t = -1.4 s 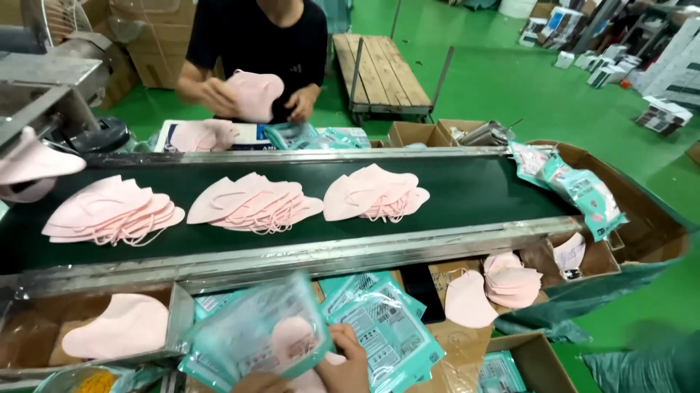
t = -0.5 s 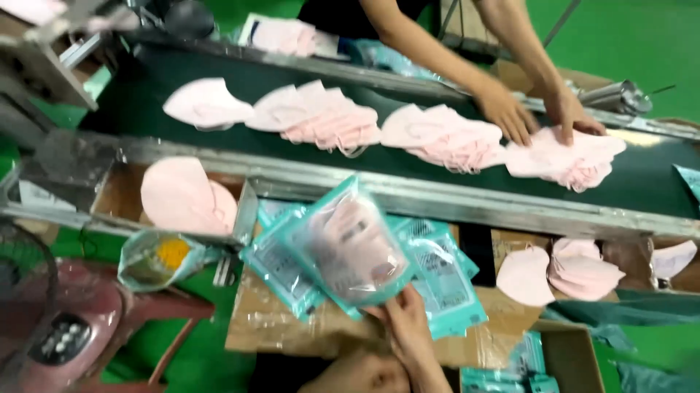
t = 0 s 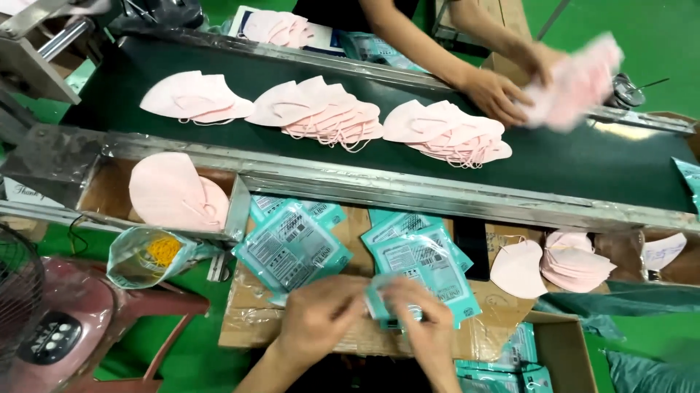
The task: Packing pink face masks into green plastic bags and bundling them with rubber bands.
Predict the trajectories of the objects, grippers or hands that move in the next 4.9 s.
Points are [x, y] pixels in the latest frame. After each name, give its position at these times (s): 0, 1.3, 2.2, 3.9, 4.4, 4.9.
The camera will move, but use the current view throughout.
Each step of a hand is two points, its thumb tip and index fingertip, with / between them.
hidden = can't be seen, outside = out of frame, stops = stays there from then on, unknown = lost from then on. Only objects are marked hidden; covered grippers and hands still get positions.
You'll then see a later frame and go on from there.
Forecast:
green plastic mask bag: [377, 297] [558, 227] [624, 177] stops
green plastic mask bag: [291, 249] [291, 249] [291, 249] [354, 241] [346, 266] [333, 304]
stack of pink face masks: [446, 133] [446, 133] [347, 293] [375, 263] hidden hidden
left hand: [360, 301]/[361, 286] [484, 199]/[477, 152] [356, 322]/[320, 256] [323, 292]/[322, 288] unknown
right hand: [388, 307]/[390, 294] [570, 230]/[585, 227] [358, 311]/[378, 259] [384, 282]/[389, 275] unknown

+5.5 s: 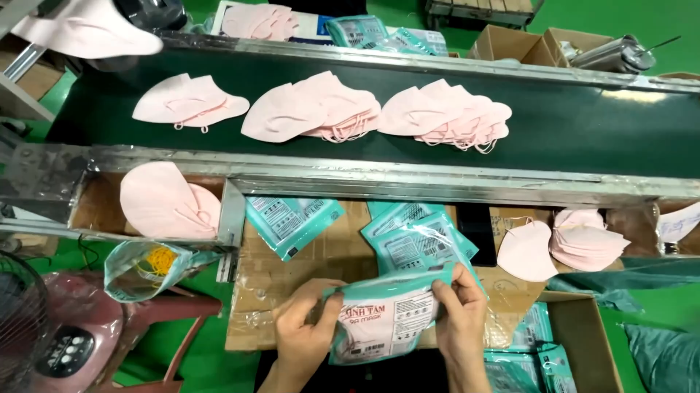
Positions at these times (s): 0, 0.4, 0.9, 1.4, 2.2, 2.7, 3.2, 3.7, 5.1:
green plastic mask bag: [385, 317] [381, 317] [408, 312] [608, 142] [608, 142] [608, 142] [608, 142] [608, 142] hidden
green plastic mask bag: [291, 222] [291, 222] [291, 222] [291, 222] [291, 222] [291, 222] [302, 254] [300, 246] [298, 252]
stack of pink face masks: [443, 115] [443, 115] [443, 115] [453, 111] [340, 296] [366, 269] [408, 279] [348, 309] [321, 261]
left hand: [337, 292]/[336, 287] [360, 295]/[359, 289] [413, 283]/[412, 277] [474, 136]/[476, 117] [340, 320]/[300, 261] [315, 259]/[313, 242] [333, 276]/[328, 246] [326, 300]/[331, 284] [347, 332]/[344, 310]
right hand: [434, 283]/[437, 283] [431, 283]/[428, 276] [461, 280]/[460, 284] [590, 175]/[625, 149] [343, 326]/[360, 265] [385, 264]/[383, 260] [429, 275]/[420, 264] [370, 293]/[363, 287] [366, 304]/[355, 294]

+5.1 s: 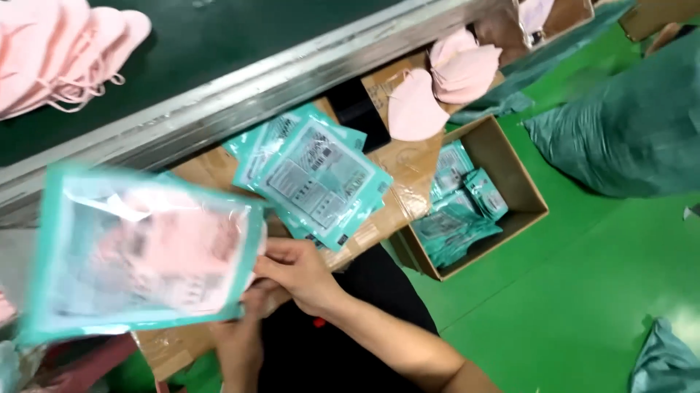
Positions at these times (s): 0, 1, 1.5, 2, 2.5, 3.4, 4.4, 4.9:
green plastic mask bag: [148, 251] [263, 293] [244, 309] [207, 6] outside stops
green plastic mask bag: hidden [175, 241] [175, 241] [175, 241] [175, 241] [158, 242] [191, 241] [226, 222]
stack of pink face masks: [60, 55] [60, 55] [60, 55] [36, 70] [266, 236] [301, 187] [265, 255] [224, 210]
left hand: [261, 291]/[248, 272] [216, 308]/[207, 299] [242, 300]/[235, 288] [114, 89]/[9, 15] [238, 275]/[213, 244] [206, 274]/[196, 265] [211, 282]/[203, 264] [292, 293]/[284, 268]
right hand: [256, 261]/[241, 257] [318, 229]/[313, 219] [293, 244]/[302, 246] [312, 75]/[329, 10] [254, 261]/[228, 229] [300, 185]/[287, 178] [251, 242]/[252, 222] [269, 236]/[262, 239]

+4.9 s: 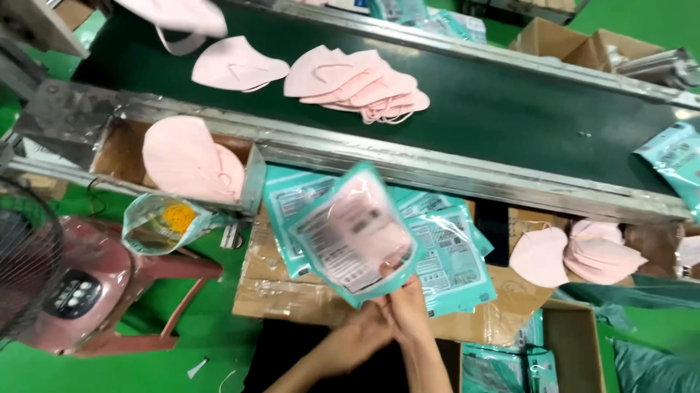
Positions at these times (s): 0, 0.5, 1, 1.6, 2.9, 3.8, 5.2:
green plastic mask bag: [355, 235] [372, 279] [369, 307] [534, 196] [697, 152] stops
green plastic mask bag: [293, 213] [293, 213] [293, 213] [293, 213] [293, 213] [306, 217] [355, 290]
stack of pink face masks: [355, 83] [355, 83] [355, 83] [355, 83] [354, 274] [356, 272] hidden
left hand: [385, 323]/[388, 299] [334, 275]/[331, 263] [345, 279]/[343, 270] [400, 169]/[375, 107] [353, 286]/[326, 232] [330, 259]/[336, 246] [368, 299]/[366, 277]
right hand: [386, 268]/[377, 266] [422, 284]/[446, 259] [404, 280]/[405, 277] [538, 211]/[567, 206] [367, 298]/[371, 258] [377, 255]/[370, 248] [382, 302]/[390, 288]

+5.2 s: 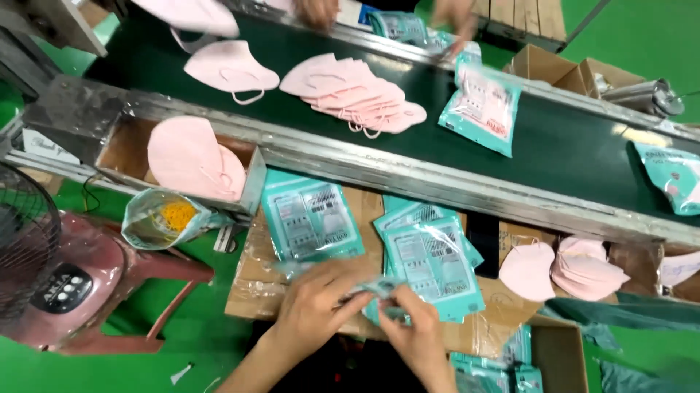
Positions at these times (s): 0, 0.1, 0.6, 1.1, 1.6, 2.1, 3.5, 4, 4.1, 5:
green plastic mask bag: [355, 286] [354, 289] [376, 311] [420, 256] [502, 178] stops
stack of pink face masks: [230, 69] [230, 69] [230, 69] [230, 69] [230, 69] [230, 69] [230, 69] [230, 69] [230, 69] [339, 91]
small bunch of pink face masks: [195, 158] [195, 158] [195, 158] [195, 158] [219, 160] [231, 158] [200, 168] stops
left hand: [367, 296]/[365, 274] [359, 286]/[359, 275] [352, 279]/[352, 270] [331, 247]/[324, 216] [204, 151]/[189, 141] [205, 209]/[209, 186] [334, 280]/[326, 245] [410, 279]/[382, 245] [412, 269]/[383, 237] [366, 129]/[366, 81]
right hand: [379, 306]/[386, 293] [381, 297]/[387, 288] [421, 280]/[420, 269] [421, 255]/[428, 246] [360, 216]/[358, 203] [276, 168]/[296, 175] [423, 258]/[432, 239] [454, 256]/[472, 240] [462, 246]/[480, 232] [459, 280]/[474, 261]

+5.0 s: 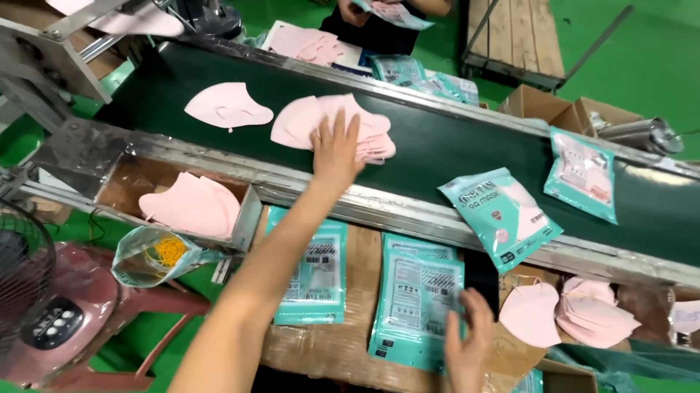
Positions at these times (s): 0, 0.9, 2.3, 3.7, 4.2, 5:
green plastic mask bag: [312, 273] [312, 273] [293, 258] [331, 274] [351, 326] [357, 364]
stack of pink face masks: [331, 126] [335, 324] [327, 319] [336, 271] hidden hidden
left hand: [358, 160]/[357, 116] [330, 341]/[308, 275] [309, 301]/[314, 288] [366, 364]/[371, 340] [328, 330]/[327, 317] [339, 329]/[339, 318]
right hand: [453, 312]/[467, 292] [326, 343]/[367, 277] [345, 301]/[347, 283] [364, 320]/[357, 322] [389, 332]/[411, 305] [407, 325]/[404, 318]

